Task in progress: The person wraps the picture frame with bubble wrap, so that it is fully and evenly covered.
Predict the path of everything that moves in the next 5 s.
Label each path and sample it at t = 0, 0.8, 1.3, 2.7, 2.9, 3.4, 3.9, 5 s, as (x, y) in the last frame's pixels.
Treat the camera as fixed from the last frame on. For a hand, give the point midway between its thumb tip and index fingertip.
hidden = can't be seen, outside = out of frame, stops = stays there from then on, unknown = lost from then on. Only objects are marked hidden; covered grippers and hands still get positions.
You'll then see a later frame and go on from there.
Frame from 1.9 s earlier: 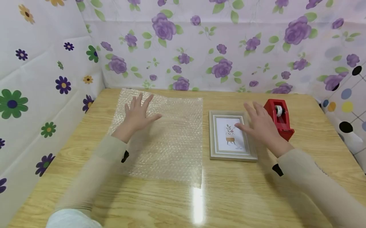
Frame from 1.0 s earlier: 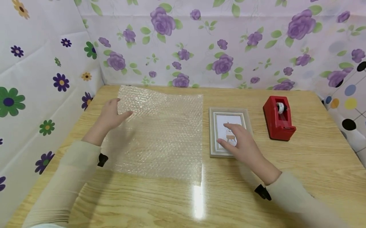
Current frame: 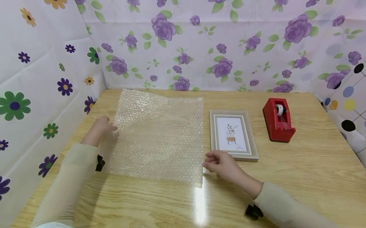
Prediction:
left hand: (112, 123) (109, 134) (111, 139) (125, 165) (126, 168) (127, 168) (111, 147) (102, 125)
right hand: (202, 159) (200, 159) (202, 154) (217, 120) (216, 119) (216, 116) (228, 114) (247, 135)

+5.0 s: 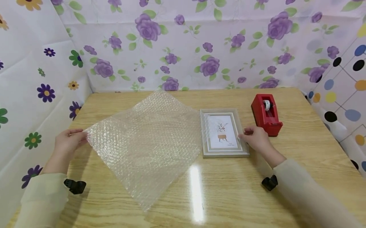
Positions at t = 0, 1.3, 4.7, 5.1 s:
clear bubble wrap sheet: (152, 142) (151, 142) (170, 141) (178, 141)
picture frame with plant print: (223, 132) (223, 131) hidden (224, 114)
left hand: (88, 131) (91, 134) (107, 133) (113, 133)

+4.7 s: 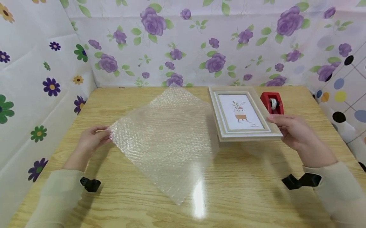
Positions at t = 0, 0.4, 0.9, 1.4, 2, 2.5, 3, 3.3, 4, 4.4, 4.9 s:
clear bubble wrap sheet: (174, 138) (182, 139) (183, 142) (184, 144) (192, 150) (192, 152) (192, 153) (193, 154) (193, 155) (192, 155) (190, 157)
picture frame with plant print: hidden (231, 112) (221, 118) (213, 120) (208, 122) (205, 124) (205, 125) (205, 126) (204, 128) (203, 127) (199, 130)
left hand: (111, 129) (117, 128) (127, 128) (133, 129) (135, 130) (135, 129) (135, 130) (135, 130) (134, 131) (134, 131) (130, 131)

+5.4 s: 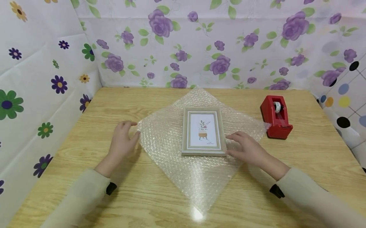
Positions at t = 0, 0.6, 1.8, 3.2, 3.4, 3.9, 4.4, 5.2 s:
clear bubble wrap sheet: (193, 158) (193, 158) (196, 159) (192, 137) stops
left hand: (138, 128) (172, 150) (180, 168) (179, 153) (179, 151) (180, 145) stops
right hand: (223, 144) (224, 163) (224, 162) (224, 155) (223, 152) (223, 145) stops

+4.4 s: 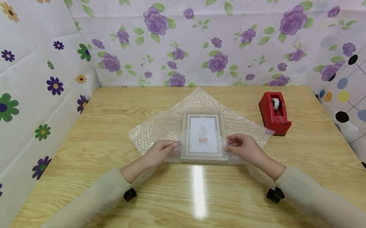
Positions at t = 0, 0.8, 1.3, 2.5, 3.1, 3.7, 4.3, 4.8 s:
left hand: (177, 144) (177, 143) (177, 142) (183, 146) (191, 151) (193, 155) stops
right hand: (223, 143) (222, 146) (223, 146) (223, 146) (222, 139) (216, 110) (213, 104) (211, 101)

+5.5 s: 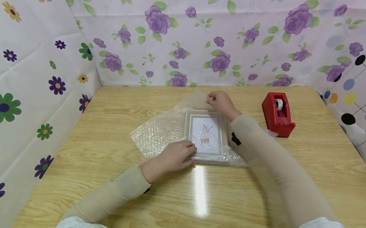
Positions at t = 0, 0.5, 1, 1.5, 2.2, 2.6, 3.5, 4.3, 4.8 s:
left hand: (192, 156) (192, 157) (192, 157) (192, 157) (191, 157) (192, 157) (193, 156) (155, 140) (131, 142)
right hand: (204, 100) (208, 103) (207, 112) (207, 118) (204, 126) (202, 136) (201, 140) (201, 140) unknown

